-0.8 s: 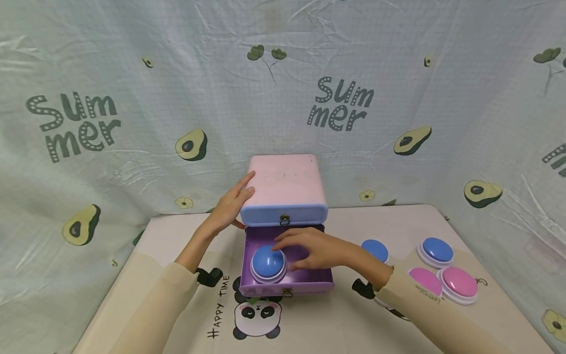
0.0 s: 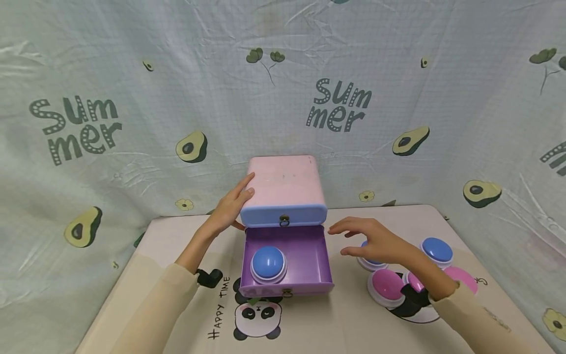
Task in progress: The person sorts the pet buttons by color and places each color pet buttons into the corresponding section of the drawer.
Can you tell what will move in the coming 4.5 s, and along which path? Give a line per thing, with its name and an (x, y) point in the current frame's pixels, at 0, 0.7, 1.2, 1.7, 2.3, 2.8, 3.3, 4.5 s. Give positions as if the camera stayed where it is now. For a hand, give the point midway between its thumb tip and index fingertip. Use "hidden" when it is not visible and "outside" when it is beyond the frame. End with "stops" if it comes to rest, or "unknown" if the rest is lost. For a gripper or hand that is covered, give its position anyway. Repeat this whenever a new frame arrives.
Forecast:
blue pet button: (371, 260) (371, 260) (375, 252) (374, 248) (373, 250) (373, 247) (365, 237) (322, 240)
right hand: (330, 243) (362, 246) (367, 255) (366, 251) (365, 251) (364, 247) (356, 238) (315, 245)

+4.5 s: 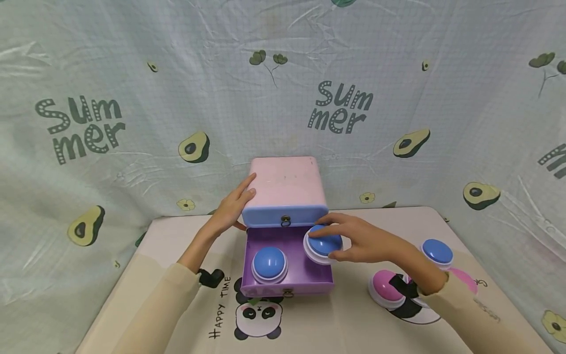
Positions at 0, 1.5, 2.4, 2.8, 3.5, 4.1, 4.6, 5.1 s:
blue pet button: (323, 243) (302, 250) (299, 246) (298, 241) stops
right hand: (316, 246) (295, 255) (300, 251) (300, 246) (300, 247) (299, 244) (315, 237) (362, 225)

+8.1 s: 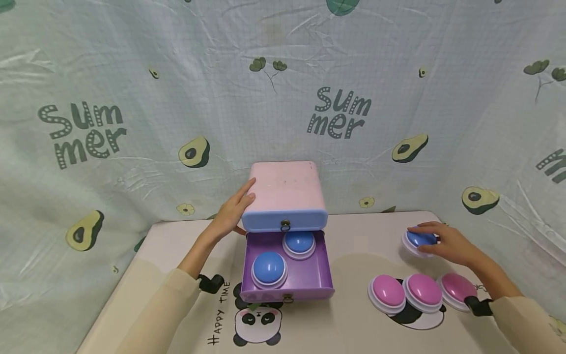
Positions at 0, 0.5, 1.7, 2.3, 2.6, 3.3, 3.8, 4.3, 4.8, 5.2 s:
blue pet button: (420, 241) (402, 235) (351, 238) (324, 251) (315, 257) (309, 265) (309, 268) stops
right hand: (409, 240) (391, 235) (340, 240) (314, 254) (305, 258) (300, 266) (300, 269) (299, 269) (300, 273) (300, 276)

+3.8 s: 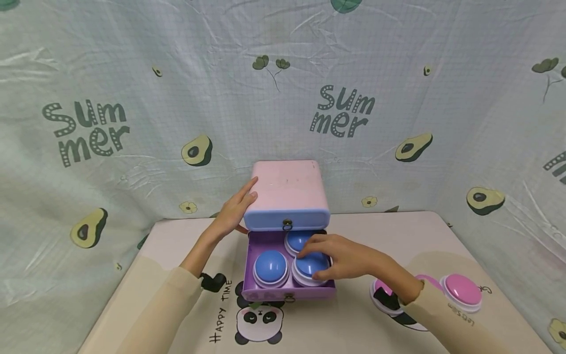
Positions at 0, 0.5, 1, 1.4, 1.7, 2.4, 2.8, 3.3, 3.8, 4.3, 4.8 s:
right hand: (301, 269) (301, 268) (301, 272) (302, 275) (301, 276) (300, 271) (298, 269) (294, 293) (287, 309) stops

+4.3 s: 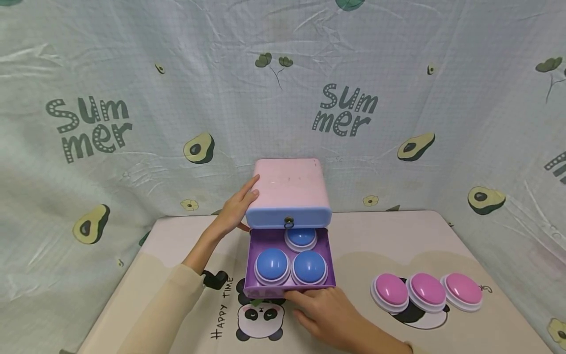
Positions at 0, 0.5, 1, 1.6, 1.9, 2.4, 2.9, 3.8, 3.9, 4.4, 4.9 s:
blue pet button: (272, 265) (272, 265) (272, 265) (274, 261) (274, 261) (274, 251) (273, 238) hidden hidden hidden hidden
blue pet button: (309, 268) (309, 268) (309, 268) (310, 261) (311, 261) (309, 252) (306, 239) hidden hidden hidden hidden
purple drawer with ring pull: (290, 267) (292, 265) (292, 265) (293, 263) (293, 263) (292, 257) (290, 248) (289, 239) stops
right hand: (285, 306) (287, 305) (287, 301) (290, 292) (291, 292) (287, 279) (284, 261) (284, 245) stops

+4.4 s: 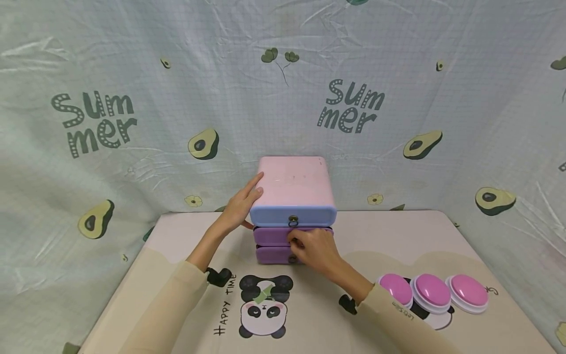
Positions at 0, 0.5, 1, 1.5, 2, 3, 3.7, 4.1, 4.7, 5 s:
purple drawer with ring pull: (289, 256) (289, 256) (289, 256) (289, 256) (289, 256) (292, 253) (294, 253) (294, 259) (294, 272) (295, 272)
right hand: (288, 242) (288, 241) (290, 245) (299, 261) (294, 261) (296, 263) (296, 263) (297, 274) (305, 302) (297, 299)

